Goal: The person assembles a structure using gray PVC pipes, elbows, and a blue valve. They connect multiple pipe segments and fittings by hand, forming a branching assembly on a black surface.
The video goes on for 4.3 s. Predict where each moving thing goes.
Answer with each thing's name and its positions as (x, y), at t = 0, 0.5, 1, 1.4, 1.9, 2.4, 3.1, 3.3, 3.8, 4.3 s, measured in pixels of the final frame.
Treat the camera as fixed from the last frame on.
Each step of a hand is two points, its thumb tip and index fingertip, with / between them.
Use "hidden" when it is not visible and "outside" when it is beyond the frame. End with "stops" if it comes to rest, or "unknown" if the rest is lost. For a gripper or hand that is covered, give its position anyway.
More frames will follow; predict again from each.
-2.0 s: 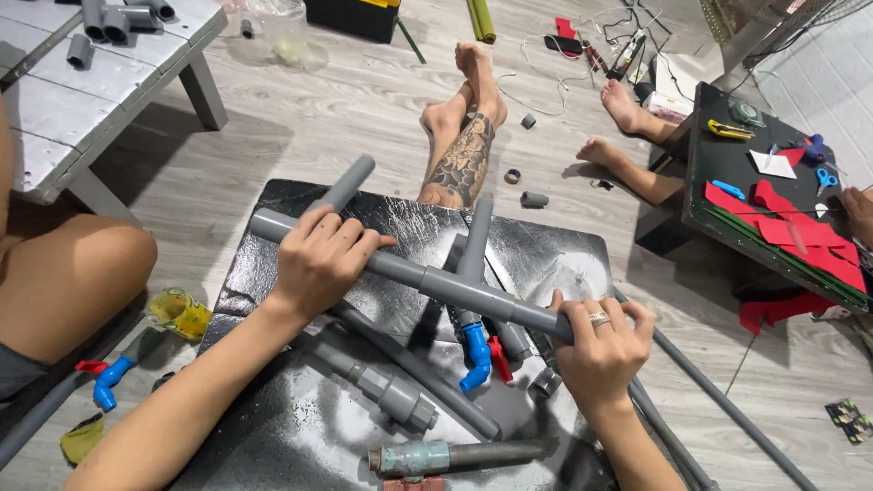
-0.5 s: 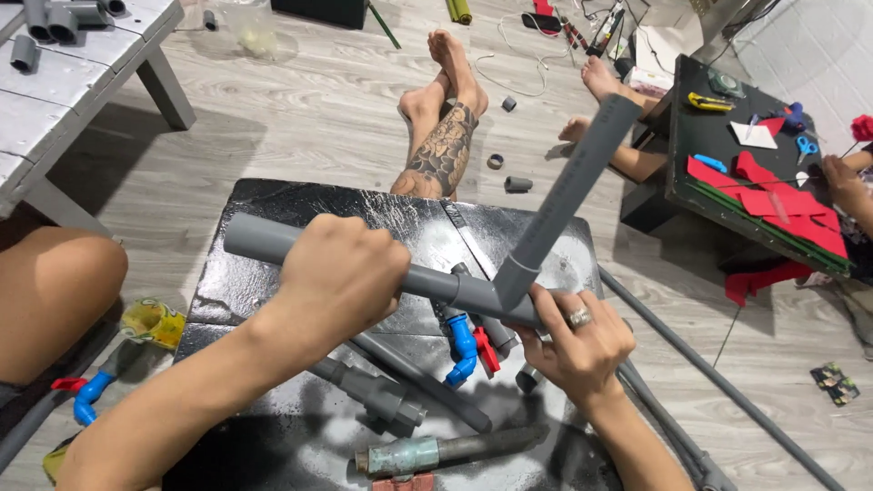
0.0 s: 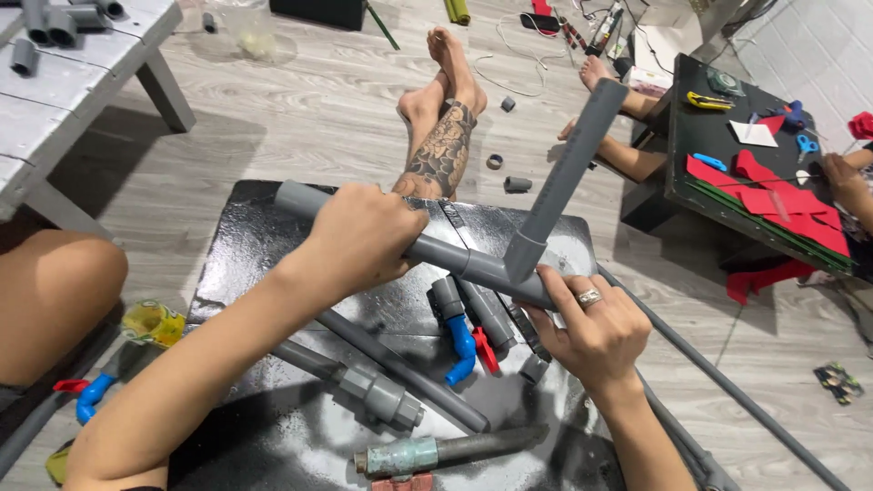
gray PVC pipe assembly with tee fittings: (426, 250) (431, 258) (431, 246) (442, 238) (466, 201) (395, 149) (454, 240) (446, 251) (441, 313) (447, 307)
short gray PVC pipe with flared end: (589, 306) (572, 303) (583, 294) (605, 287) (599, 277) (550, 138) (632, 109) (626, 147) (641, 237) (682, 275)
straight gray PVC pipe segment: (573, 157) (571, 177) (587, 161) (621, 156) (670, 150) (581, 49) (580, 251) (561, 272) (574, 386) (544, 363)
straight gray PVC pipe segment: hidden hidden hidden hidden (362, 193) (289, 213) (297, 199) (292, 197) (293, 241) (346, 285)
left hand: (395, 254)/(401, 225) (413, 206)/(386, 234) (389, 188)/(379, 223) (400, 203)/(396, 213) (405, 233)/(392, 237) (304, 211)/(316, 218) (336, 210)/(350, 220) (321, 211)/(341, 222) (336, 267)/(340, 283) (367, 299)/(370, 270)
right hand: (530, 301)/(546, 265) (505, 309)/(517, 288) (524, 282)/(532, 274) (528, 274)/(550, 276) (531, 251)/(554, 268) (586, 242)/(634, 223) (563, 251)/(580, 233) (548, 287)/(556, 263) (536, 299)/(520, 307) (612, 309)/(548, 315)

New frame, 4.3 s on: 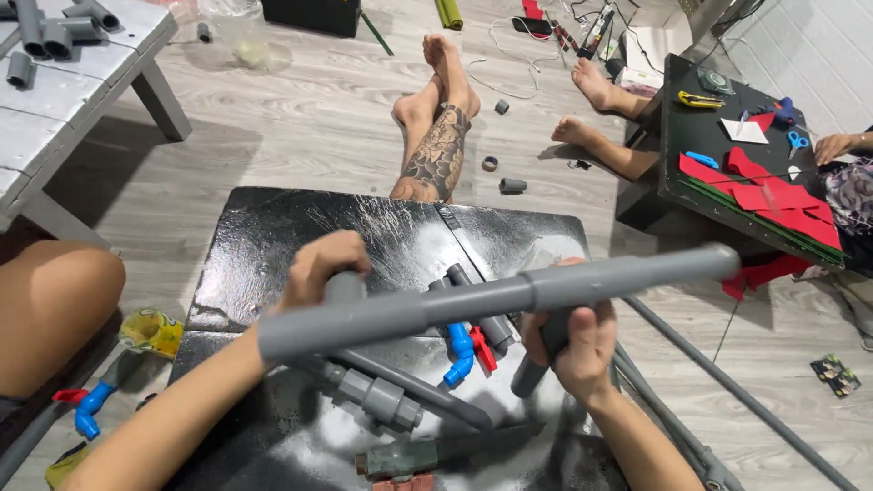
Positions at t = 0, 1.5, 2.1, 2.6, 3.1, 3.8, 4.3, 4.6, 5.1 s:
gray PVC pipe assembly with tee fittings: (443, 306) (457, 252) (404, 311) (385, 309) (399, 257) (367, 228) (331, 213) (353, 243) (392, 285)
short gray PVC pipe with flared end: (668, 269) (638, 269) (588, 273) (585, 298) (578, 256) (621, 206) (459, 352) (448, 367) (448, 367)
straight gray PVC pipe segment: (539, 357) (527, 367) (510, 418) (469, 408) (475, 330) (484, 344) (479, 247) (508, 263) (517, 335)
straight gray PVC pipe segment: (344, 286) (357, 348) (326, 455) (285, 443) (304, 391) (242, 398) (321, 395) (360, 423) (347, 435)
left hand: (364, 299)/(367, 271) (385, 280)/(355, 213) (408, 328)/(425, 265) (410, 324)/(426, 254) (436, 263)/(449, 226) (447, 214)/(427, 223) (371, 183)/(386, 178) (403, 203)/(404, 199) (462, 287)/(448, 236)
right hand: (603, 303)/(541, 311) (558, 275)/(536, 284) (496, 303)/(478, 347) (544, 320)/(532, 279) (535, 225)/(552, 243) (614, 145)/(618, 184) (456, 370)/(454, 334) (495, 332)/(495, 320) (499, 342)/(504, 320)

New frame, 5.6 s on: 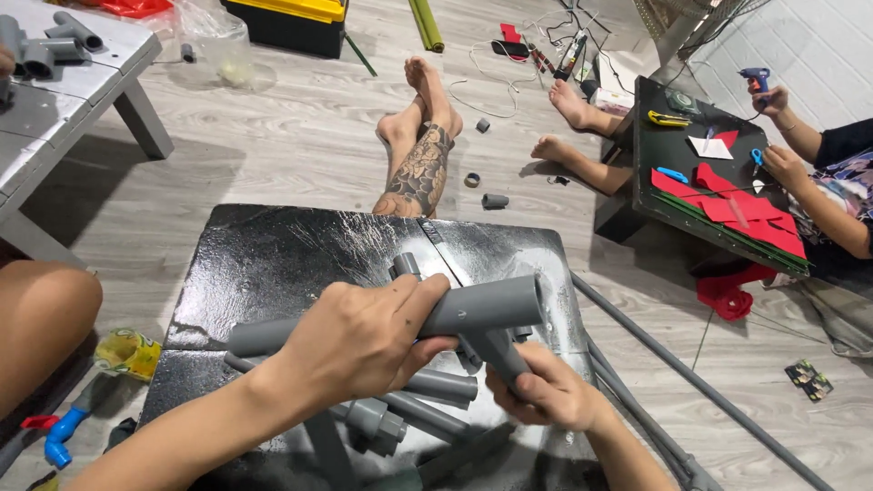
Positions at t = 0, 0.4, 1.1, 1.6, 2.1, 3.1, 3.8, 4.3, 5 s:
gray PVC pipe assembly with tee fittings: (382, 321) (375, 288) (338, 294) (341, 325) (338, 326) (353, 267) (400, 316) (391, 336) (396, 333)
straight gray PVC pipe segment: (516, 375) (507, 322) (541, 330) (545, 351) (535, 347) (648, 293) (540, 250) (531, 247) (531, 229)
straight gray PVC pipe segment: (327, 447) (333, 448) (222, 413) hidden hidden (205, 413) (232, 442) (254, 456) (260, 454)
left hand: (455, 329)/(437, 284) (427, 262)/(409, 251) (420, 317)/(411, 268) (410, 343)/(404, 297) (373, 315)/(406, 293) (436, 284)/(394, 291) (445, 336)/(439, 307) (462, 395)/(442, 316) (463, 370)/(432, 333)
right hand: (519, 375)/(506, 396) (502, 322)/(513, 286) (526, 346)/(523, 293) (493, 354)/(500, 323) (480, 357)/(487, 322) (573, 308)/(547, 291) (514, 356)/(491, 357) (483, 377)/(474, 377) (479, 364)/(471, 363)

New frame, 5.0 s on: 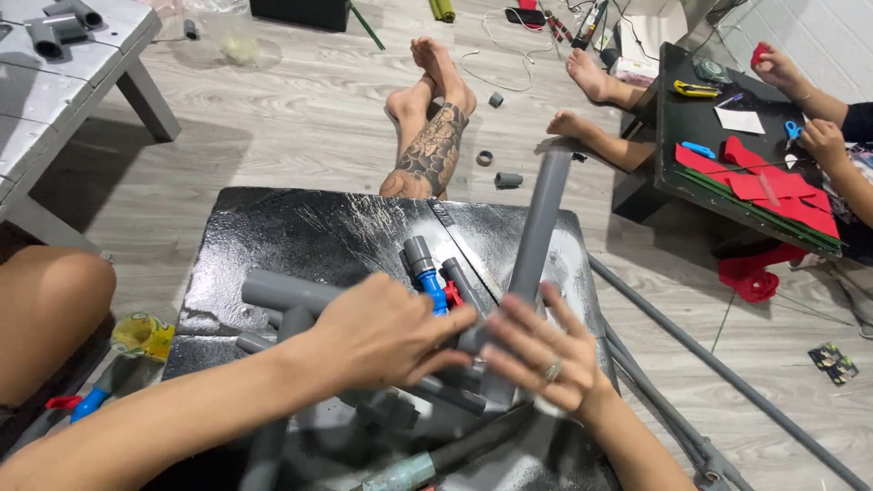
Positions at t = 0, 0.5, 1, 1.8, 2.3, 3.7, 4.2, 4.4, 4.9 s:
gray PVC pipe assembly with tee fittings: (402, 321) (384, 152) (471, 219) (480, 230) (491, 247) (495, 271) (505, 259) (425, 187) (457, 279)
straight gray PVC pipe segment: (543, 211) (328, 18) (340, 100) (359, 104) (372, 114) hidden (411, 176) (259, 140) (372, 148)
straight gray PVC pipe segment: (266, 443) (483, 307) (567, 338) (562, 351) (556, 338) (565, 327) (614, 328) (634, 331) (574, 329)
left hand: (472, 359)/(440, 321) (390, 135)/(390, 85) (496, 215)/(493, 215) (507, 223)/(503, 213) (508, 255)/(518, 230) (532, 249)/(481, 262) (543, 219)/(507, 246) (459, 152)/(462, 181) (495, 327)/(481, 309)
right hand: (489, 352)/(480, 352) (545, 350)/(519, 277) (507, 305)/(497, 285) (492, 340)/(495, 303) (488, 348)/(482, 315) (509, 334)/(522, 356) (543, 315)/(551, 339) (551, 310)/(545, 301) (512, 321)/(516, 290)

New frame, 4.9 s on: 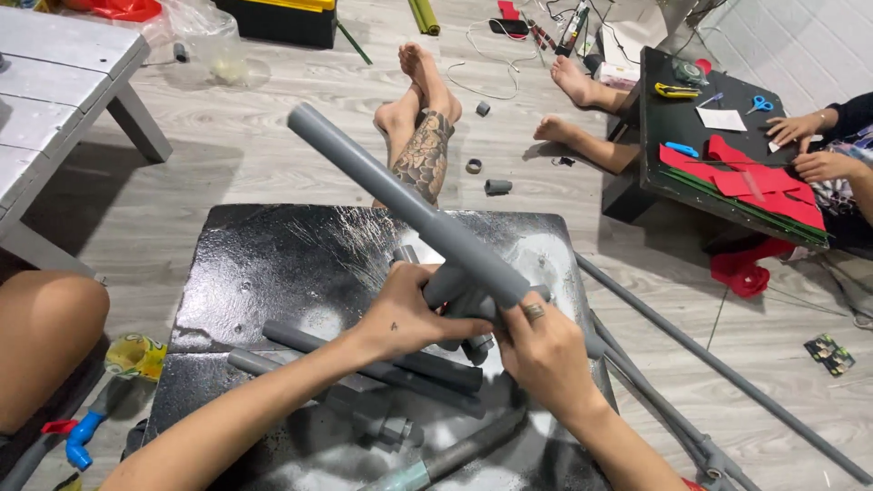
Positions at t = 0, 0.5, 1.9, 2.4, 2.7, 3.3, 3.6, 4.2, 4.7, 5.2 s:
gray PVC pipe assembly with tee fittings: (443, 284) (425, 271) (347, 319) (347, 312) (313, 272) (305, 245) (305, 250) (311, 250) (308, 261) (305, 262)
straight gray PVC pipe segment: (355, 161) (350, 136) (286, 185) (269, 173) (186, 184) (141, 275) (126, 301) (169, 302) (200, 275) (201, 266)
straight gray PVC pipe segment: (559, 327) (525, 331) (481, 323) (477, 338) (484, 330) (486, 331) (494, 333) (491, 337) (497, 347) (491, 365)
left hand: (481, 328)/(467, 312) (449, 320)/(438, 312) (379, 346)/(348, 357) (375, 323)/(366, 339) (308, 268)/(330, 228) (275, 238)/(252, 186) (282, 242)/(254, 201) (293, 247)/(286, 213) (321, 272)/(294, 209) (320, 286)/(299, 231)
right hand: (501, 322)/(501, 291) (497, 350)/(500, 331) (508, 329)/(511, 300) (491, 354)/(504, 328) (496, 359)/(472, 317) (472, 345)/(463, 302) (482, 341)/(467, 299) (486, 342)/(468, 309) (477, 348)/(470, 309) (479, 365)/(450, 344)

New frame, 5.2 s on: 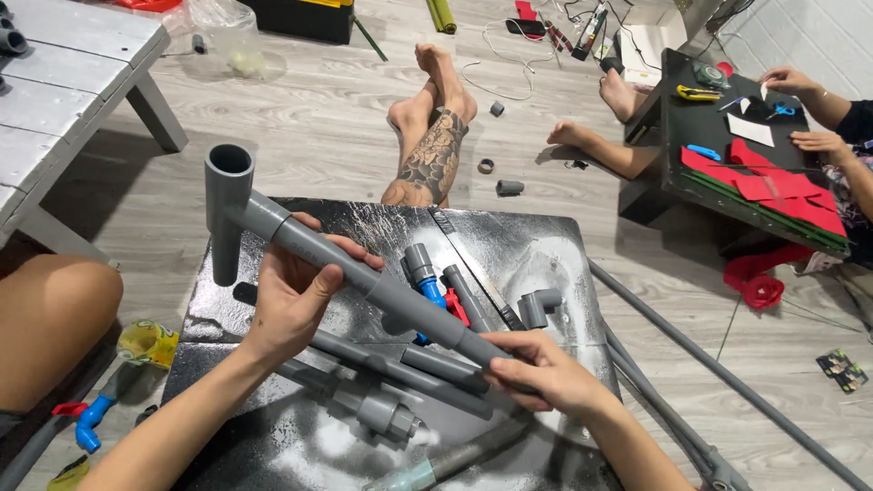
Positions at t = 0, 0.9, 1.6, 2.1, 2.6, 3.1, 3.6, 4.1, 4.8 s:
gray PVC pipe assembly with tee fittings: (325, 255) (364, 284) (371, 321) (364, 350) (377, 309) (419, 236) (411, 256) (415, 269) (386, 262)
straight gray PVC pipe segment: (225, 255) (215, 320) hidden hidden hidden (371, 145) (371, 167) (369, 149) (330, 135)
straight gray PVC pipe segment: (505, 364) (532, 364) (550, 363) (559, 370) (552, 342) (540, 337) (549, 325) (566, 320) (546, 315)
left hand: (339, 279)/(320, 223) (398, 303)/(382, 245) (315, 307)/(305, 297) (318, 336)/(300, 332) (283, 279)/(271, 261) (336, 208)/(252, 150) (339, 246)/(318, 183) (352, 239)/(361, 233) (338, 226)/(329, 233)
right hand: (494, 363)/(463, 341) (482, 358)/(490, 324) (479, 367)/(498, 322) (476, 374)/(499, 344) (537, 352)/(540, 339) (520, 339)/(518, 307) (511, 321)/(517, 291) (542, 314)/(526, 286) (505, 309)/(542, 307)

